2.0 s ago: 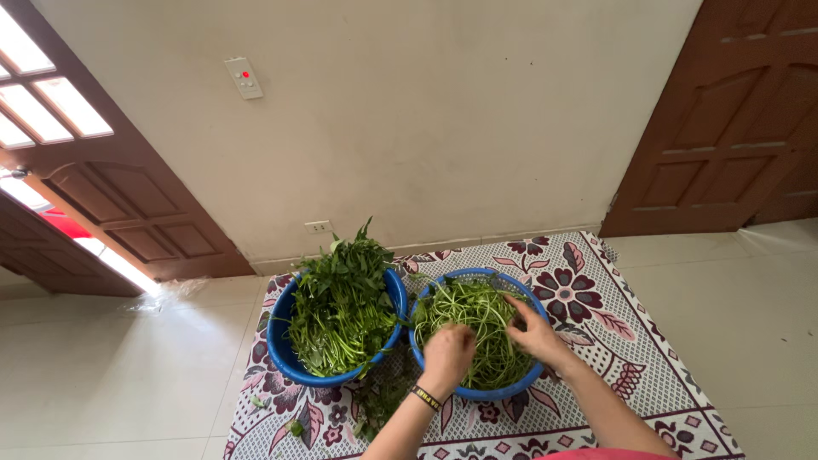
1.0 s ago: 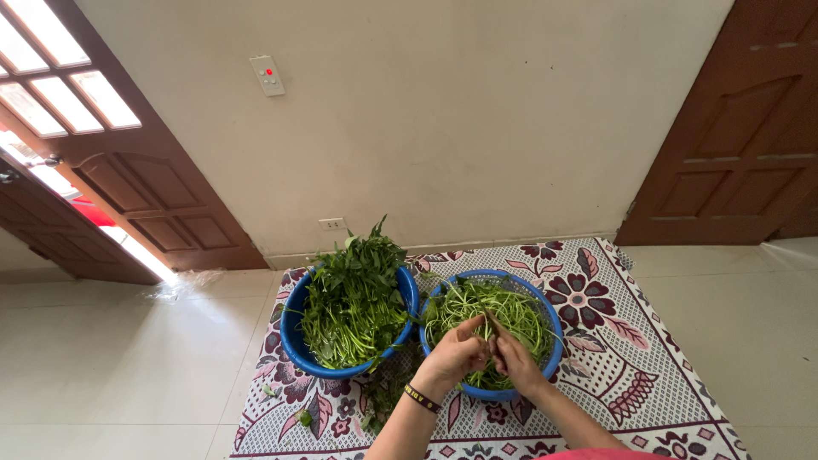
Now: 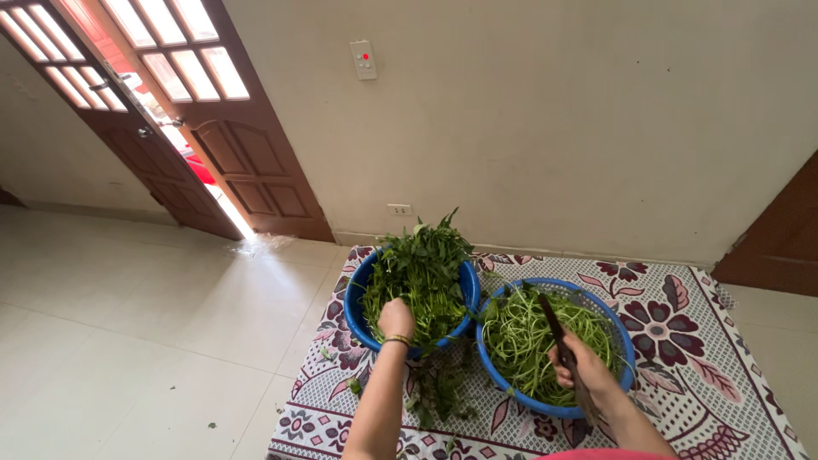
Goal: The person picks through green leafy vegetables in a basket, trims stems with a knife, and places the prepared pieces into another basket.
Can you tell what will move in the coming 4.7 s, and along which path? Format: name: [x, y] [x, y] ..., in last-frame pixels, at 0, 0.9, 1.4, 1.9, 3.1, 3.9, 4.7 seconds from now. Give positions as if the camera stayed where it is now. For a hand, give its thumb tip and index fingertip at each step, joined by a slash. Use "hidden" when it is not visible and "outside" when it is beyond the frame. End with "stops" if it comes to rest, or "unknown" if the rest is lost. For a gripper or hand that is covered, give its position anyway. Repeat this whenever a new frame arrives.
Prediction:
dark-bladed knife: [566, 355] [541, 371] [571, 363] [551, 378] [562, 352] [552, 368] [578, 357]
leafy green stem: hidden [490, 310] [541, 329] [547, 327] [554, 349] [546, 333] [546, 330]
left hand: [401, 303]/[403, 306] [498, 341]/[500, 338] [541, 368]/[544, 366] [533, 339]/[538, 341] [541, 378]/[552, 340] [541, 361]/[545, 351] [540, 356]/[539, 319]
right hand: [567, 336]/[555, 324] [541, 352]/[522, 349] [578, 351]/[562, 328] [560, 398]/[555, 355] [568, 349]/[553, 334] [559, 382]/[556, 345] [581, 344]/[565, 341]

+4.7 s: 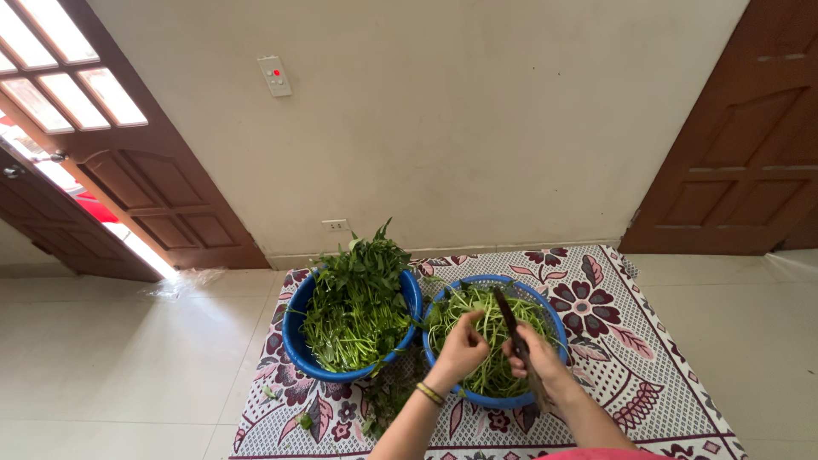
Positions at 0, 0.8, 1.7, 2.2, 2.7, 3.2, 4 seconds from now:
dark-bladed knife: [518, 342] [518, 320] [519, 322] [477, 368] [505, 352] [491, 362] [508, 343]
leafy green stem: hidden hidden [342, 298] [408, 308] [483, 318] [483, 313] [499, 337]
left hand: [484, 348]/[480, 313] [347, 324]/[347, 328] [331, 316]/[323, 318] [402, 340]/[405, 331] [472, 340]/[476, 340] [476, 330]/[479, 332] [494, 357]/[492, 327]
right hand: [519, 330]/[506, 329] [510, 312]/[512, 294] [512, 317]/[512, 294] [468, 349]/[451, 331] [507, 339]/[498, 320] [501, 375]/[490, 338] [509, 340]/[502, 317]

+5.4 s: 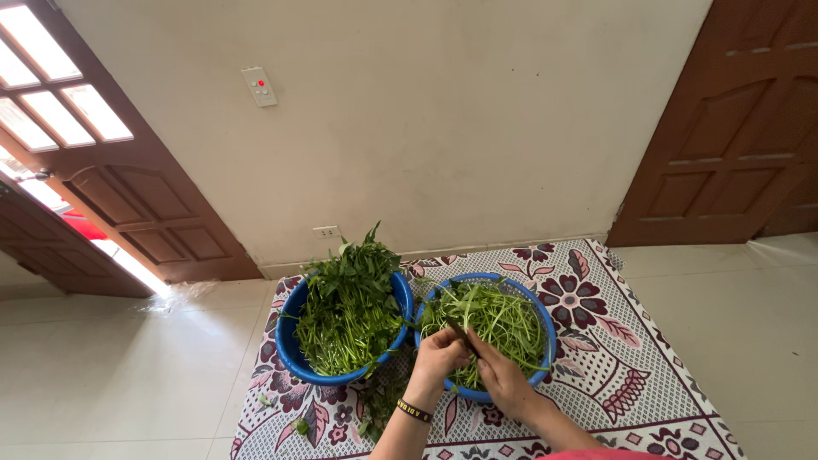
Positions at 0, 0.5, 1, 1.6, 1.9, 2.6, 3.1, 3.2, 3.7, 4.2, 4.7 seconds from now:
dark-bladed knife: [472, 346] [482, 343] [505, 334] [510, 321] [508, 327] [498, 335] [509, 336] [512, 331] [506, 333] stops
leafy green stem: [465, 316] [472, 335] [472, 329] [492, 350] [485, 336] [488, 334] [484, 320] hidden hidden hidden hidden
left hand: [462, 338]/[468, 335] [468, 346]/[469, 314] [469, 344]/[467, 313] [482, 355]/[490, 359] [480, 341]/[483, 343] [481, 345]/[484, 313] [483, 348]/[478, 304] [480, 349]/[482, 324] [353, 326]/[353, 327] [332, 338]/[330, 336] [323, 336]/[322, 333]
right hand: [482, 361]/[472, 326] [483, 328]/[469, 312] [501, 354]/[504, 309] [492, 326]/[498, 295] [500, 331]/[502, 300] [504, 337]/[494, 315] [512, 326]/[503, 334] [514, 322]/[504, 311] [500, 322]/[496, 307] [498, 324]/[495, 307] [495, 326]/[490, 309]

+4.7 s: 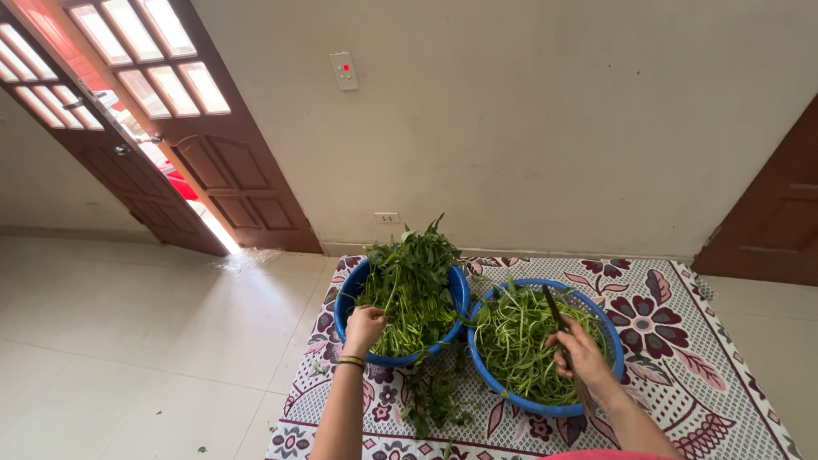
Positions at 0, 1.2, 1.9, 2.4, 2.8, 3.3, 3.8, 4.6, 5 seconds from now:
dark-bladed knife: [567, 345] [549, 372] [550, 370] [552, 350] [559, 343] [557, 345] [551, 359] [548, 350] [542, 349]
leafy green stem: [390, 289] [527, 307] [549, 332] [541, 343] [545, 353] [530, 340] [536, 316] [542, 338] [528, 312]
left hand: [383, 316]/[382, 312] [531, 335]/[534, 333] [540, 361]/[548, 356] [543, 373]/[549, 337] [536, 382]/[542, 333] [526, 368]/[532, 364] [544, 337]/[545, 340] [535, 359]/[538, 321] [524, 325]/[528, 321]
right hand: [560, 336]/[556, 317] [562, 397]/[556, 360] [560, 384]/[553, 345] [558, 361]/[553, 328] [561, 341]/[548, 343] [563, 329]/[544, 326] [559, 378]/[556, 341] [549, 329]/[538, 347] [546, 366]/[540, 331]

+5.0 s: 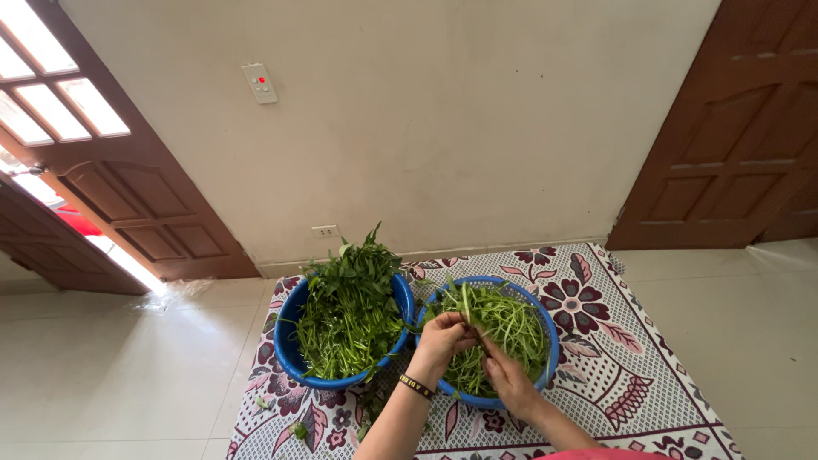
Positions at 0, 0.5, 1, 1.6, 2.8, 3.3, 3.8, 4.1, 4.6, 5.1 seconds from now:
dark-bladed knife: [483, 345] [481, 340] [492, 345] [500, 339] [489, 345] [506, 346] [514, 336] [513, 324] [484, 343] [498, 342]
leafy green stem: [467, 310] [468, 308] [480, 329] [490, 331] [475, 367] [483, 357] [483, 333] [481, 335] [477, 305] [484, 339]
left hand: [464, 324]/[468, 320] [467, 321]/[470, 320] [475, 339]/[476, 318] [484, 340]/[479, 299] [483, 351]/[484, 349] [485, 352]/[490, 326] [472, 345]/[475, 343] [467, 361]/[470, 362] [474, 323]/[478, 323] [481, 358]/[488, 315]
right hand: [488, 361]/[480, 328] [485, 351]/[477, 319] [497, 340]/[486, 318] [498, 320]/[484, 314] [500, 357]/[487, 326] [507, 330]/[495, 337] [516, 325]/[493, 322] [513, 308]/[495, 308] [495, 359]/[482, 319] [499, 329]/[486, 338]

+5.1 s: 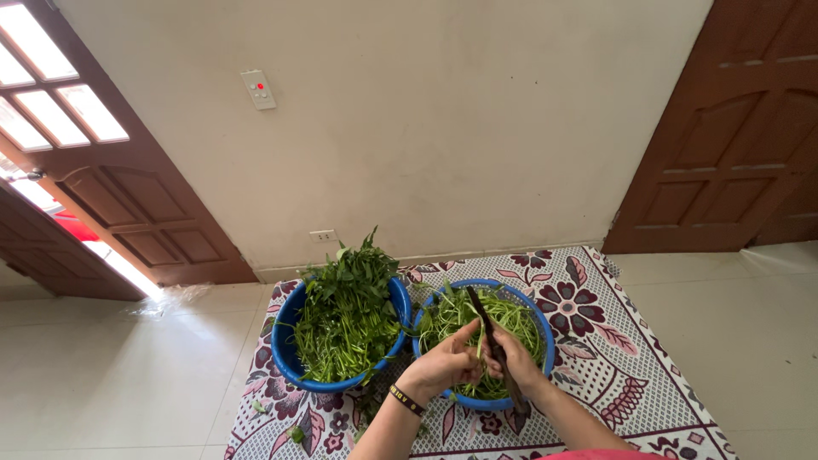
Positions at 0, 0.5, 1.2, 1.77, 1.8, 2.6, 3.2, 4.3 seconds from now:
dark-bladed knife: [495, 345] [502, 342] [476, 344] [495, 347] [496, 348] [489, 334] [501, 335] [522, 352]
leafy green stem: [481, 341] [472, 323] [458, 313] [486, 338] [487, 339] hidden hidden hidden
leafy green stem: hidden hidden hidden hidden hidden hidden [363, 294] [449, 308]
left hand: [477, 361]/[484, 318] [465, 327]/[468, 318] [464, 327]/[467, 324] [478, 349]/[479, 315] [479, 352]/[480, 315] [345, 326]/[340, 326] [361, 311]/[361, 313] [437, 319]/[437, 322]
right hand: [495, 332]/[482, 341] [503, 323]/[490, 339] [483, 358]/[475, 327] [498, 335]/[485, 317] [498, 333]/[484, 317] [488, 343]/[487, 316] [491, 331]/[483, 310] [520, 333]/[524, 363]

